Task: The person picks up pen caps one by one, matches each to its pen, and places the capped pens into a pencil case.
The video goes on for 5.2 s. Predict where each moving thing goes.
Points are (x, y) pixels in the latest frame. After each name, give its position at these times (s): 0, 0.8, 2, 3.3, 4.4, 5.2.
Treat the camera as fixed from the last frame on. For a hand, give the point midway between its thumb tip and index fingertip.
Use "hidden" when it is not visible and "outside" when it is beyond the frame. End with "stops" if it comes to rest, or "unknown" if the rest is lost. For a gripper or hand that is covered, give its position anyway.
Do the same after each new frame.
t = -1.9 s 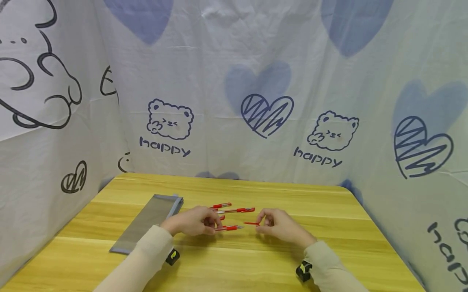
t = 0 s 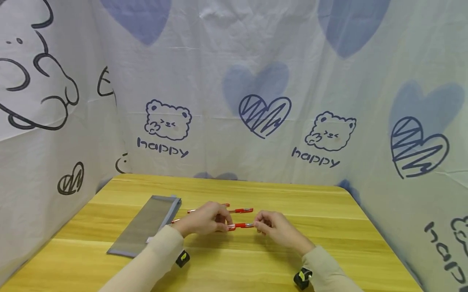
red gel pen: (232, 226) (238, 228) (248, 228) (246, 238) (243, 239) (243, 239)
clear pen cap with red clip: (252, 225) (258, 227) (265, 225) hidden hidden hidden
left hand: (229, 224) (235, 225) (244, 228) (232, 217) (192, 208) (168, 214)
right hand: (252, 221) (257, 223) (262, 221) (261, 217) (253, 221) (254, 224)

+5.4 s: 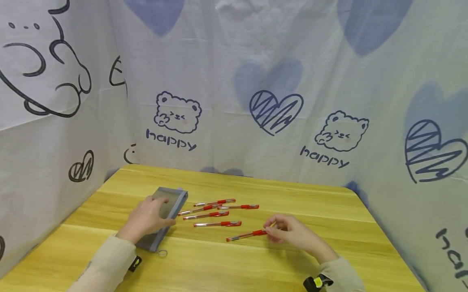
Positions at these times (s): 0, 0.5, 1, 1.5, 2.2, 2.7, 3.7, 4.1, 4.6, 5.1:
gray mesh pencil case: (161, 219) (162, 217) (160, 218) (156, 216) (156, 213) (155, 211) (158, 213) stops
red gel pen: (249, 235) (249, 235) (248, 235) (249, 235) (249, 234) (247, 232) (246, 230) (253, 229) (263, 228) (266, 227)
left hand: (174, 208) (171, 211) (167, 208) (160, 208) (155, 200) (155, 197) (159, 200) stops
right hand: (262, 224) (264, 225) (261, 228) (257, 232) (258, 231) (259, 226) (253, 221) (254, 218) (261, 215) (263, 214)

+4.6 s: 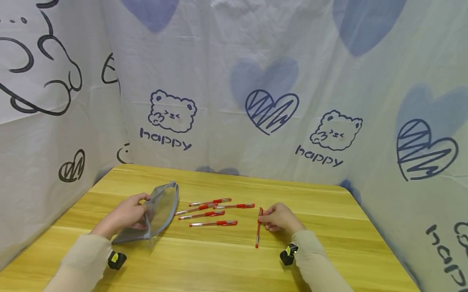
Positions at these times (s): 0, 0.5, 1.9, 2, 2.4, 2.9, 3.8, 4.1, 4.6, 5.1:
red gel pen: (259, 227) (262, 226) (260, 220) (259, 218) (246, 216) (222, 212) (193, 208) (185, 208) (176, 206) (169, 211)
right hand: (257, 214) (259, 213) (256, 206) (254, 205) (242, 202) (221, 197) (196, 193) (188, 193) (184, 190) (177, 193)

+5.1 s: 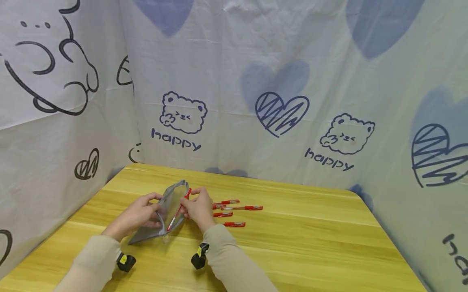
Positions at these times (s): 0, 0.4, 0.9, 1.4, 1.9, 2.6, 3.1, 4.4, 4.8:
red gel pen: (178, 210) (169, 214) (167, 212) (162, 211) hidden hidden hidden hidden hidden
red gel pen: (227, 225) (227, 225) (227, 225) (227, 225) (227, 225) (227, 225) (227, 219) (237, 226) (241, 230)
right hand: (186, 193) (183, 195) (184, 199) (200, 200) (223, 202) (234, 211) (231, 214) (236, 216) (236, 216)

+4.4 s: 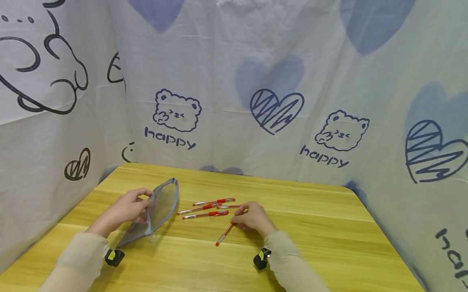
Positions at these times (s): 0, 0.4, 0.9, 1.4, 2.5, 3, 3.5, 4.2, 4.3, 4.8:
red gel pen: (230, 229) (233, 231) (238, 229) (239, 231) (231, 218) (210, 209) (189, 201) (169, 208) (167, 209) (162, 209)
right hand: (232, 214) (232, 215) (236, 212) (237, 214) (229, 200) (215, 191) (199, 183) (181, 188) (180, 190) (172, 194)

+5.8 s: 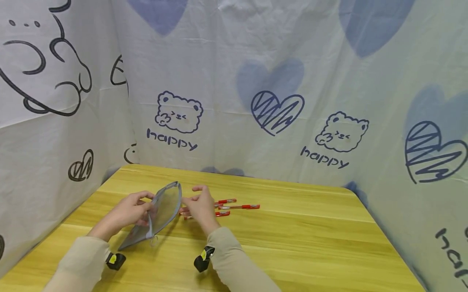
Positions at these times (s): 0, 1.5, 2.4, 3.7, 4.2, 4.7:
red gel pen: (219, 214) (219, 214) (206, 220) (234, 230) (248, 229) (250, 230)
right hand: (187, 191) (204, 201) (208, 210) (232, 217) (242, 215) (244, 216)

